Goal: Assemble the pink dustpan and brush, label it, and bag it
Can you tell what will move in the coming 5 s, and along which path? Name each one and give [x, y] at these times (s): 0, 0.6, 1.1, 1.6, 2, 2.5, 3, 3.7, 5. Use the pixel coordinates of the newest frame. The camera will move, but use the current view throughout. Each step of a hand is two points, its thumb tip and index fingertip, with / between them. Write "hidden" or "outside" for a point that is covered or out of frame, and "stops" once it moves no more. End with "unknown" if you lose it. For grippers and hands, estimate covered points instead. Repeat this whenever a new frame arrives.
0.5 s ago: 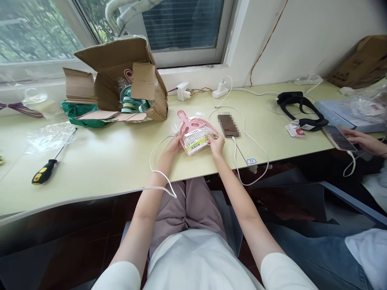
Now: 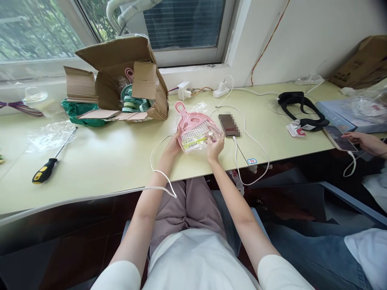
pink dustpan and brush set in clear bag: [195, 126] [197, 128] [199, 130] [201, 132] [201, 129] [202, 134] [199, 125] [193, 142] [187, 148]
white and green printed label card: [197, 139] [200, 139] [202, 139] [203, 138] [204, 135] [203, 138] hidden hidden hidden
left hand: [181, 126]/[185, 124] [193, 140]/[191, 126] [193, 142]/[193, 128] [194, 140]/[193, 129] [196, 138]/[198, 134] [196, 137]/[190, 128] [193, 124]/[188, 111] [182, 128]/[181, 123] [178, 134]/[180, 130]
right hand: [209, 133]/[209, 128] [216, 129]/[214, 128] [213, 134]/[219, 125] [215, 136]/[222, 128] [215, 131]/[218, 126] [214, 131]/[216, 125] [227, 116]/[225, 113] [204, 128]/[203, 125] [204, 139]/[198, 141]

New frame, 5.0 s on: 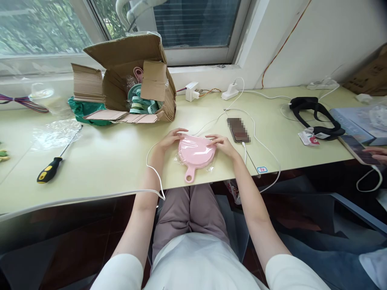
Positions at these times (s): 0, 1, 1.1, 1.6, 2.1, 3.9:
pink dustpan and brush set in clear bag: [195, 153] [197, 146] [199, 144] [206, 145] [207, 152] [197, 111]
white and green printed label card: hidden hidden hidden [205, 148] [205, 157] [196, 113]
left hand: [186, 138]/[188, 133] [182, 131]/[183, 123] [183, 128]/[182, 117] [186, 148]/[188, 149] [194, 149]/[192, 139] [181, 132]/[185, 132]
right hand: [213, 144]/[207, 146] [215, 137]/[212, 134] [218, 136]/[215, 133] [224, 153]/[220, 153] [228, 156]/[222, 153] [208, 101]/[209, 100]

